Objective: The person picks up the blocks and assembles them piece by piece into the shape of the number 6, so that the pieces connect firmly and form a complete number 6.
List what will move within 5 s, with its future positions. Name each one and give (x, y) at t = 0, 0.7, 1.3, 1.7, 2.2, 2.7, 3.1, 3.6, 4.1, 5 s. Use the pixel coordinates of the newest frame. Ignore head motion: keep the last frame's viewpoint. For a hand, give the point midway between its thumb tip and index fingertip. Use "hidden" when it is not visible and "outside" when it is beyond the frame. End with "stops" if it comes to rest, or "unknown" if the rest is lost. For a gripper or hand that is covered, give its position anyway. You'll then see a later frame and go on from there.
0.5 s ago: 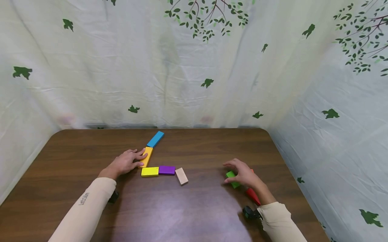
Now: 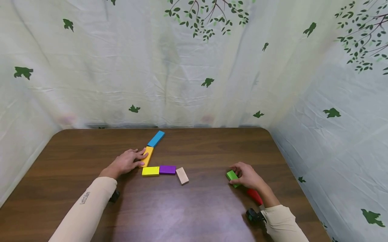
green block: (233, 178) (225, 180) (215, 183) (208, 186) (201, 191) (194, 195) (188, 197) (181, 198) (176, 195) (175, 193)
right hand: (224, 175) (214, 180) (204, 184) (197, 187) (190, 193) (184, 197) (178, 200) (172, 201) (167, 198) (166, 195)

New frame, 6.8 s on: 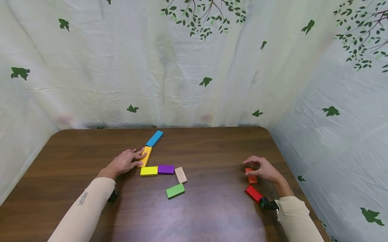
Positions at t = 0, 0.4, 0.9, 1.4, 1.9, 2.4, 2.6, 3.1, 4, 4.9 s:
orange block: (251, 175) (250, 175) (250, 176) (248, 176) (243, 175) (234, 174) (228, 175) (217, 176) (198, 177) (179, 181)
right hand: (238, 169) (244, 173) (243, 175) (240, 176) (235, 175) (226, 175) (221, 175) (209, 176) (191, 178) (172, 182)

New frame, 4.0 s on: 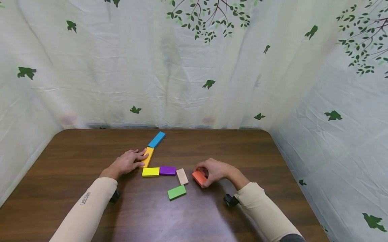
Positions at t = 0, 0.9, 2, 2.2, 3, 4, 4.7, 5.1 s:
orange block: (200, 179) (181, 182) (157, 191) (156, 192) (155, 196) stops
right hand: (193, 180) (174, 183) (151, 193) (150, 194) (148, 199) (147, 199) (148, 198) (151, 193)

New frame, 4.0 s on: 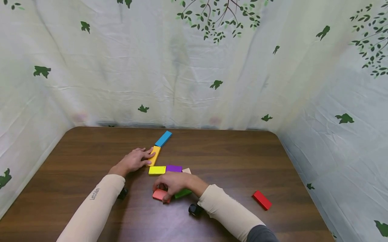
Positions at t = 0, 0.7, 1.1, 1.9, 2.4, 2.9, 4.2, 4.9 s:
red block: (262, 200) (262, 200) (262, 200) (262, 200) (262, 200) (262, 200) (264, 198) (254, 194)
right hand: (153, 197) (155, 196) (158, 191) (197, 175) (220, 177) (240, 185) (254, 197) (244, 191)

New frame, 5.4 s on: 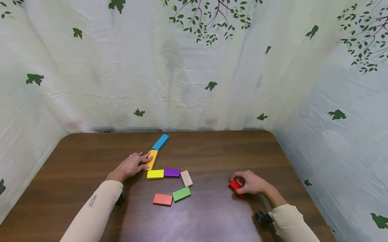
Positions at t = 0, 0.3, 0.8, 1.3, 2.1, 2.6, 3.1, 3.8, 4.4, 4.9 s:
red block: (237, 188) (227, 183) (213, 179) (201, 176) (177, 179) (162, 182) (151, 185) (140, 193) (141, 196) (142, 197)
right hand: (228, 187) (218, 182) (204, 177) (193, 174) (168, 178) (154, 182) (143, 185) (132, 193) (132, 197) (133, 197)

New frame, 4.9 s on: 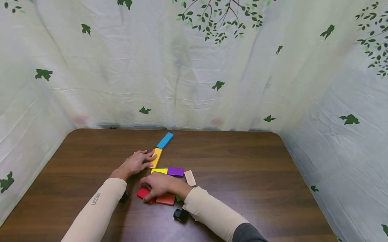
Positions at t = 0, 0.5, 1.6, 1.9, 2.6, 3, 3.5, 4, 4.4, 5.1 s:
right hand: (137, 194) (139, 195) (150, 193) (155, 195) (158, 198) stops

